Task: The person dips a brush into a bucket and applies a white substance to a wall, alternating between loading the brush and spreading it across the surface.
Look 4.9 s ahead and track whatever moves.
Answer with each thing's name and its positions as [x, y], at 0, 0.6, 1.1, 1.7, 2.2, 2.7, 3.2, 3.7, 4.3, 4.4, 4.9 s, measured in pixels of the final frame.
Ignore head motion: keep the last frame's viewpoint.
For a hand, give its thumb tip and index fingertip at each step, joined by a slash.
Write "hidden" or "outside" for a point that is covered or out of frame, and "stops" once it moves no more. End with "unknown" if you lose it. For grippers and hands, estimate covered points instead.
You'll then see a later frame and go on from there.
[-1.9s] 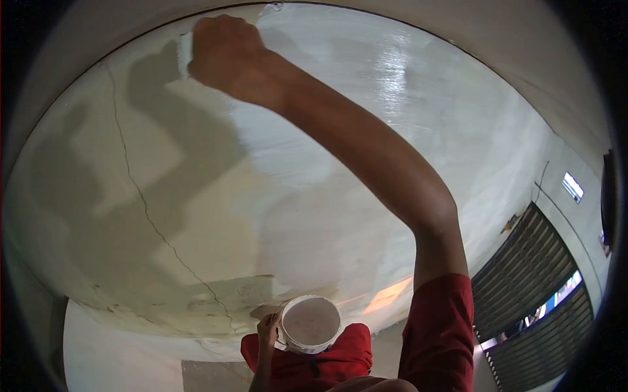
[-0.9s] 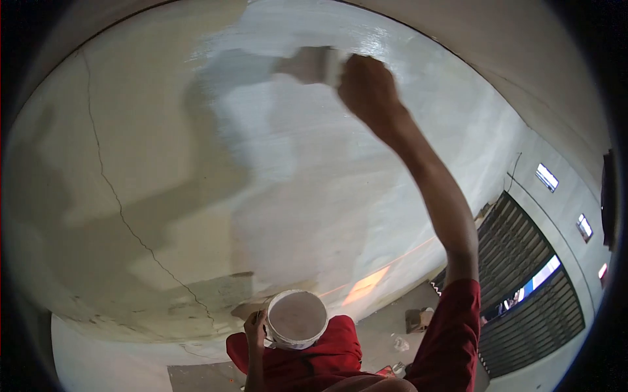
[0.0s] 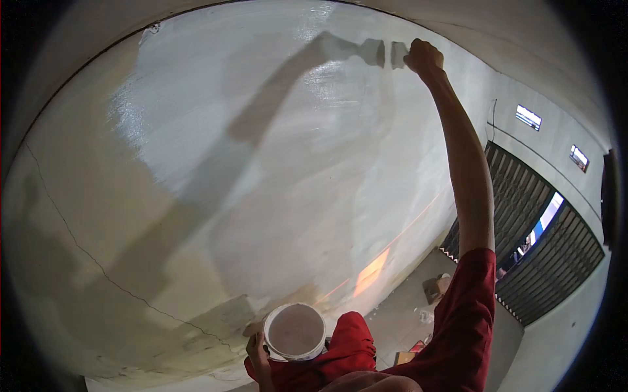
wide paint brush: [400, 55] [248, 22] [195, 33] [140, 56] [186, 34] [132, 60] [90, 90] [193, 32] [78, 181] [98, 197] [242, 240]
right hand: [406, 55]/[412, 51] [256, 17]/[262, 11] [66, 164]/[63, 146] [159, 44]/[168, 35] [183, 24]/[190, 8] [38, 163]/[34, 150] [109, 84]/[119, 79] [214, 25]/[225, 21] [104, 175]/[100, 154] [129, 193]/[129, 173] [279, 246]/[266, 270]

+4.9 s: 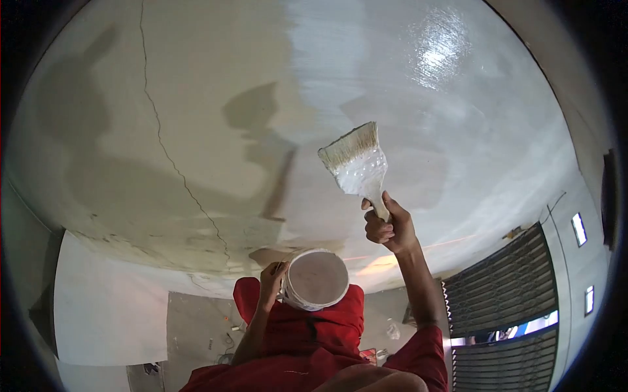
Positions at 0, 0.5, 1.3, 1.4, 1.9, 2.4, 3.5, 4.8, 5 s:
wide paint brush: [360, 170] [368, 224] [365, 122] [343, 149] [314, 279] [315, 281] [315, 281] [310, 285] [310, 286]
right hand: [389, 195]/[363, 211] [388, 241]/[378, 245] [396, 162]/[395, 145] [385, 174]/[381, 159] [324, 278]/[328, 275] [352, 95]/[355, 83] [306, 10]/outside [319, 284]/[321, 280] [319, 284]/[321, 281]

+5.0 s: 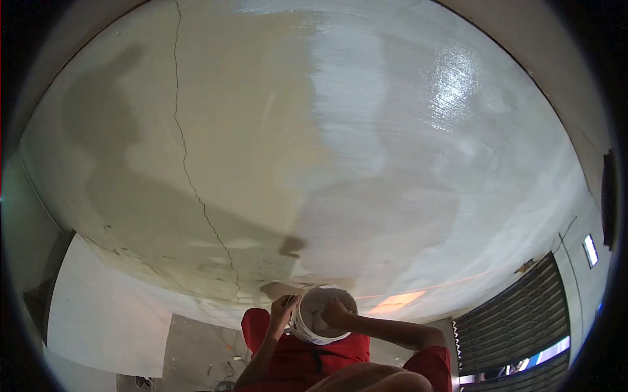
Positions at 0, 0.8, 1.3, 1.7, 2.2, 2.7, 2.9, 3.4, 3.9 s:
wide paint brush: [320, 320] [346, 306] [339, 216] [268, 26] [406, 36] [400, 36] [398, 36] [394, 36] [508, 105]
right hand: [329, 320]/[331, 316] [366, 314]/[366, 314] [365, 232]/[361, 242] [296, 32]/[303, 30] [432, 36]/[434, 37] [217, 36]/[221, 26] [169, 48]/[175, 38] [421, 37]/[423, 31] [516, 108]/[518, 107]

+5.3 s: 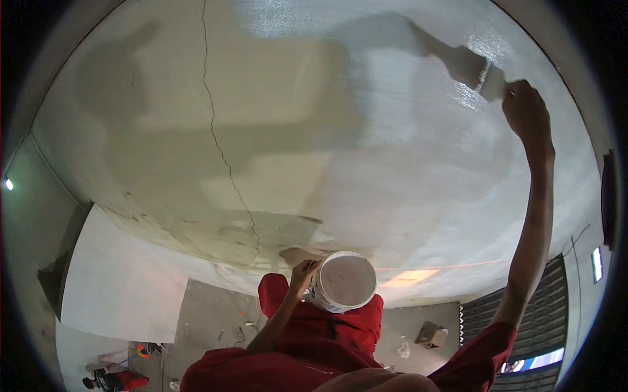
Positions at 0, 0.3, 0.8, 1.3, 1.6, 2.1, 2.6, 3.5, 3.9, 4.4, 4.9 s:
wide paint brush: [494, 84] [400, 42] [193, 13] [444, 78] [411, 70] [199, 57] [462, 103] [354, 38] [458, 35] [553, 81] hidden
right hand: [504, 88]/[506, 85] [414, 59]/[413, 56] [197, 51]/[197, 47] [473, 98]/[470, 99] [425, 91]/[421, 91] [213, 97]/[210, 95] [486, 127]/[485, 124] [340, 84]/[334, 78] [486, 55]/[485, 54] [561, 87]/[564, 85] outside

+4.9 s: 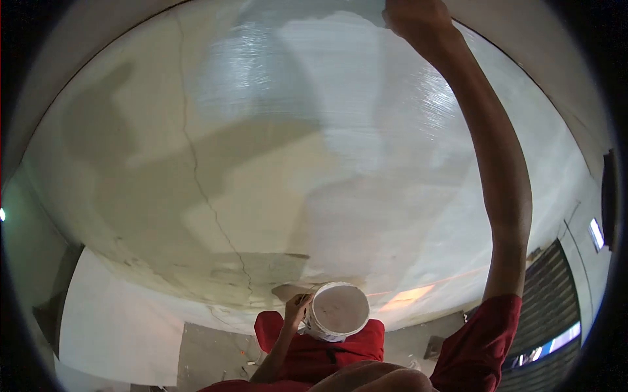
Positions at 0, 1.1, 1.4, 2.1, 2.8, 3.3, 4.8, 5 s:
wide paint brush: hidden [244, 20] [249, 9] [343, 1] [500, 86] [455, 219] hidden hidden
right hand: [394, 5]/[400, 8] [266, 35]/[263, 16] [277, 17]/[274, 2] [369, 13]/[369, 5] [509, 111]/[510, 117] [459, 243]/[453, 246] [387, 4]/[392, 2] [254, 13]/[253, 6]

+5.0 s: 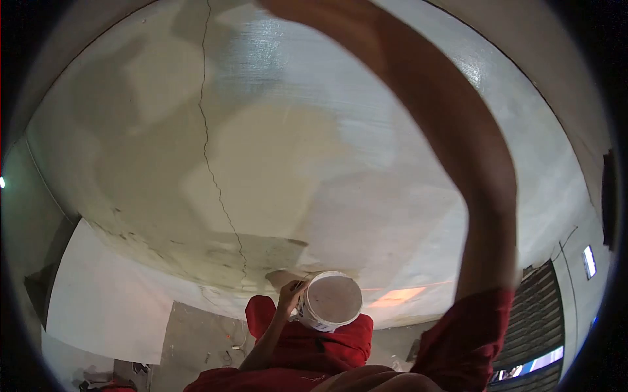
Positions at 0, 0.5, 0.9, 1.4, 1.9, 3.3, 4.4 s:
wide paint brush: hidden [380, 22] [528, 108] [484, 85] [414, 64] [426, 109] [274, 93]
right hand: outside [408, 37]/[410, 30] [534, 114]/[538, 115] [272, 60]/[266, 53] [441, 86]/[440, 79] [450, 135]/[445, 129] [284, 136]/[282, 131]

